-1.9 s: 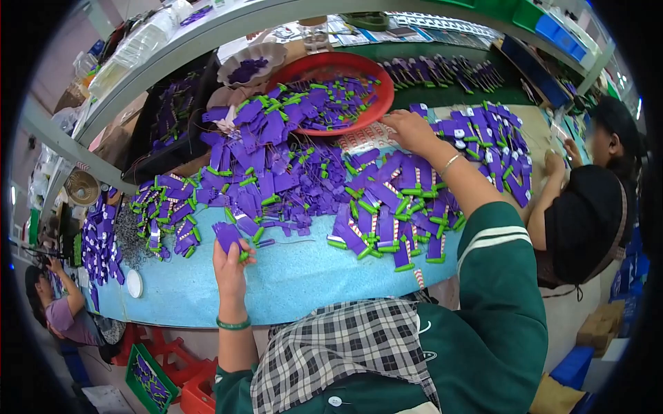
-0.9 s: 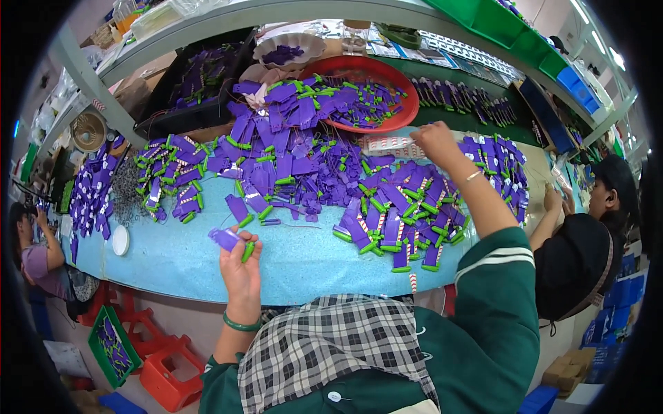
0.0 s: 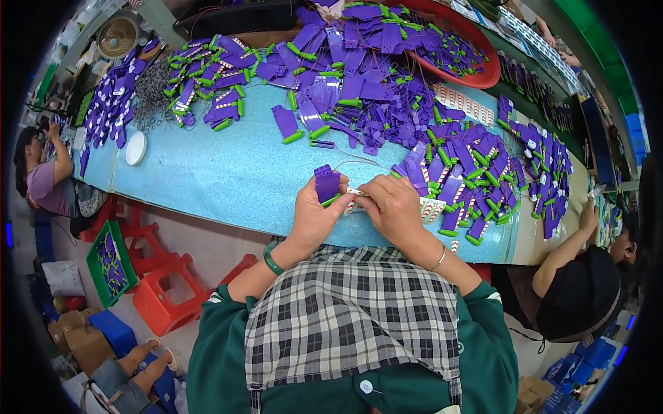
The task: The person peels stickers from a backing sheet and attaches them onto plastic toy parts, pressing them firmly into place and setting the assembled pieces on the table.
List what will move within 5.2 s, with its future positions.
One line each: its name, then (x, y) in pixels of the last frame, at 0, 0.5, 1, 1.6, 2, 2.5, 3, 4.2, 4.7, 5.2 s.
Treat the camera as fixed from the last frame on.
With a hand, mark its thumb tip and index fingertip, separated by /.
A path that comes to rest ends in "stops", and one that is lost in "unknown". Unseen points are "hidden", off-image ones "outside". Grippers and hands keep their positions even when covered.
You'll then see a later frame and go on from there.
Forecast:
sheet of red-and-white striped stickers: (399, 208) (393, 208) (379, 203) (395, 208) (397, 216) (382, 207) stops
purple toy wing with green tip: (327, 185) (333, 194) (316, 189) (326, 194) (324, 191) (347, 186) (343, 171) (358, 184) (372, 203) (363, 197)
red-and-white striped sticker: hidden hidden (336, 202) (336, 202) (349, 194) (367, 184) (376, 175) (374, 190) (361, 208) (374, 194)
left hand: (350, 194)/(346, 182) (352, 200)/(351, 199) (337, 193)/(336, 195) (344, 199)/(350, 201) (342, 198)/(346, 199) (361, 197)/(360, 192) (352, 178)/(357, 163) (370, 203)/(375, 184) (375, 194)/(376, 222) (356, 202)/(358, 198)
right hand: (360, 201)/(364, 190) (368, 204)/(376, 197) (437, 231)/(445, 230) (356, 204)/(358, 196) (357, 225)/(358, 223) (375, 185)/(377, 172) (372, 186)/(377, 182) (373, 191)/(385, 195) (361, 207)/(355, 195) (381, 181)/(374, 182)

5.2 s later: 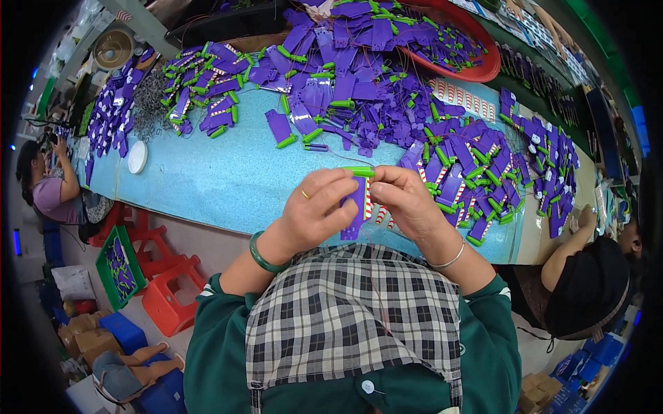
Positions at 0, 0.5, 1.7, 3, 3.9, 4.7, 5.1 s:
purple toy wing with green tip: (355, 203) (369, 222) (362, 180) (334, 204) (260, 164) (365, 197) (370, 199)
red-and-white striped sticker: (368, 199) (383, 223) (379, 178) (342, 202) (272, 162) hidden hidden
small purple-green insert with wire: hidden hidden (329, 175) (368, 216) hidden hidden hidden
left hand: (348, 207)/(349, 204) (351, 222)/(360, 220) (342, 188)/(341, 175) (353, 217)/(354, 206) (258, 155)/(267, 147) (374, 201)/(368, 198) (381, 202)/(377, 210)
right hand: (373, 186)/(367, 186) (360, 198)/(362, 221) (375, 197)/(371, 168) (374, 218)/(366, 206) (414, 136)/(419, 129) (377, 190)/(384, 186) (377, 190)/(384, 188)

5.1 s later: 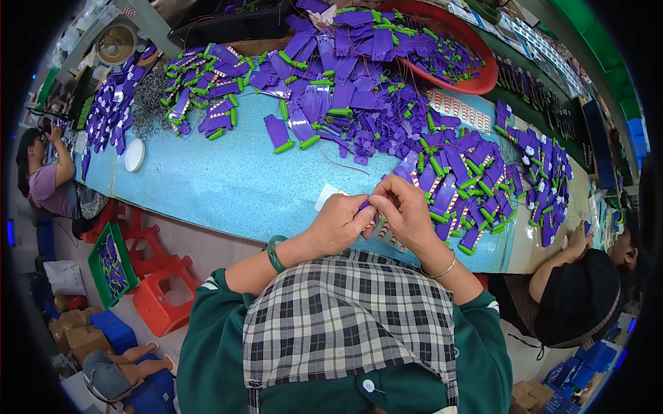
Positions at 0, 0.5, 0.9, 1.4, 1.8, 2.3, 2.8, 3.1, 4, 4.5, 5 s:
purple toy wing with green tip: (365, 207) (458, 162) hidden hidden hidden hidden hidden hidden hidden hidden hidden
purple toy wing with green tip: hidden hidden (334, 72) (290, 179) (306, 186) (315, 184) (338, 183) (340, 184) (340, 189) (339, 187) (344, 194)
red-and-white striped sticker: (339, 210) (339, 210) (339, 210) (339, 210) (338, 214) (346, 193) (355, 190) (356, 189) (353, 196) stops
left hand: (375, 210)/(371, 218) (353, 114)/(354, 101) (342, 65)/(344, 63) (291, 173)/(296, 167) (315, 191)/(321, 187) (336, 189)/(338, 196) (338, 192)/(349, 171) (340, 195)/(352, 172) (356, 210)/(361, 186) (351, 206)/(355, 189) (354, 211)/(362, 194)
right hand: (372, 199)/(378, 197) (447, 174)/(452, 162) (350, 205)/(354, 196) (334, 213)/(334, 207) (343, 201)/(343, 199) (358, 195)/(361, 177) (354, 198)/(359, 194) (353, 199)/(360, 195) (363, 198)/(373, 178) (354, 207)/(362, 204) (360, 201)/(370, 202)

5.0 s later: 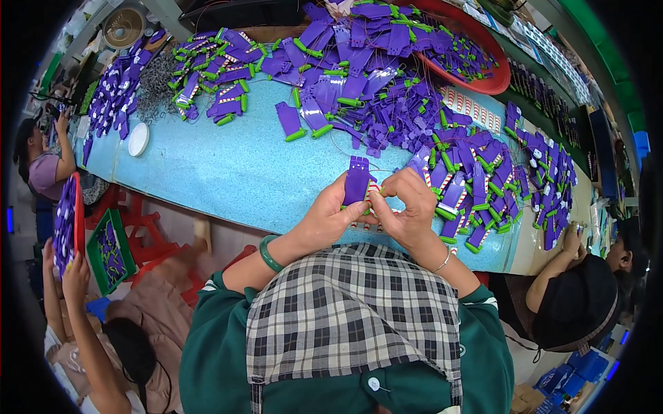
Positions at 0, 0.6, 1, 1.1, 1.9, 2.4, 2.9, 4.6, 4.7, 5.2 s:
purple toy wing with green tip: (357, 184) (366, 207) (357, 192) (359, 197) (376, 213) (403, 165) (386, 165) (246, 158) (295, 163) (362, 193)
red-and-white striped sticker: (372, 190) (356, 209) (369, 189) (372, 194) (384, 203) (415, 167) (401, 167) (258, 157) (303, 169) hidden
left hand: (367, 202)/(375, 185) (370, 196)/(377, 224) (351, 205)/(351, 199) (350, 207)/(352, 206) (356, 213)/(363, 210) (351, 139)/(355, 133) (356, 156)/(360, 148) (244, 148)/(252, 144) (298, 158)/(306, 157) (369, 201)/(363, 197)
right hand: (374, 192)/(384, 193) (371, 189)/(355, 196) (378, 180)/(368, 178) (374, 179)/(372, 186) (390, 220)/(403, 249) (404, 181)/(402, 169) (394, 185)/(398, 157) (371, 147)/(371, 143) (372, 156)/(372, 151) (373, 189)/(381, 182)

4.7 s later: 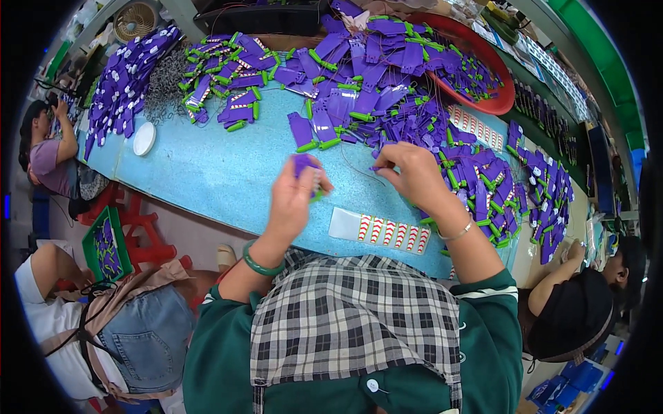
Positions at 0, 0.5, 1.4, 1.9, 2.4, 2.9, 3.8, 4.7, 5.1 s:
purple toy wing with green tip: (308, 174) (371, 206) (465, 177) hidden hidden hidden hidden hidden hidden
purple toy wing with green tip: (301, 131) (301, 131) (301, 130) (293, 158) (355, 205) (357, 186) (360, 189) (375, 219) (370, 205)
red-and-white striped sticker: (364, 228) (364, 228) (364, 228) (368, 226) (375, 214) (384, 192) (377, 196) (366, 222) (389, 201)
left hand: (312, 169)/(319, 169) (378, 214)/(372, 210) (307, 127)/(288, 109) (295, 150)/(302, 143) (366, 219)/(366, 216) (361, 195)/(370, 179) (370, 209)/(378, 189) (381, 207)/(384, 234) (361, 213)/(365, 209)
right hand: (382, 170)/(383, 166) (383, 203)/(391, 196) (453, 185)/(462, 173) (368, 222)/(370, 215) (379, 212)/(383, 204) (375, 201)/(379, 198) (371, 205)/(378, 204) (373, 207)/(365, 205) (387, 192)/(381, 191)

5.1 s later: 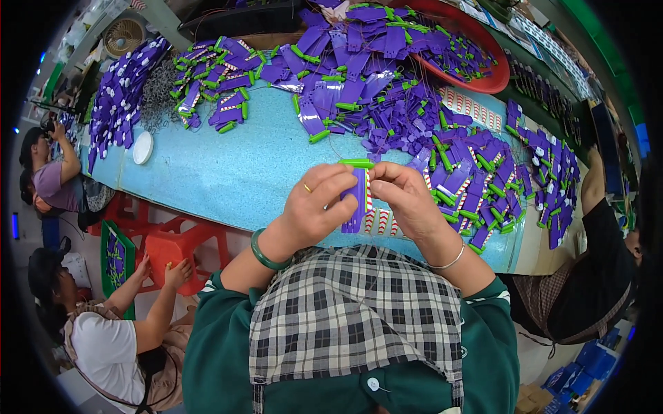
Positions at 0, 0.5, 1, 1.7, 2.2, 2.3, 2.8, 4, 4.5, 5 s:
purple toy wing with green tip: (355, 196) (370, 216) (388, 190) (360, 204) (385, 188) (387, 194) (351, 190) (274, 161) (363, 197) (370, 202)
red-and-white striped sticker: (369, 190) (383, 216) (379, 208) (373, 196) (399, 188) (400, 185) (359, 188) (283, 162) hidden hidden
small purple-green insert with wire: hidden hidden hidden hidden (359, 181) (359, 183) (377, 203) hidden hidden hidden
left hand: (348, 205)/(350, 200) (350, 218)/(358, 220) (374, 193)/(372, 186) (363, 198)/(368, 191) (357, 187)/(358, 173) (356, 187)/(357, 175) (368, 196)/(370, 187) (276, 150)/(284, 144) (371, 204)/(366, 200) (381, 205)/(379, 216)
right hand: (372, 181)/(367, 180) (360, 191)/(363, 210) (389, 200)/(389, 185) (375, 209)/(369, 196) (394, 202)/(396, 177) (395, 205)/(391, 183) (372, 215)/(375, 185) (384, 161)/(377, 155) (376, 191)/(378, 176) (378, 196)/(387, 194)

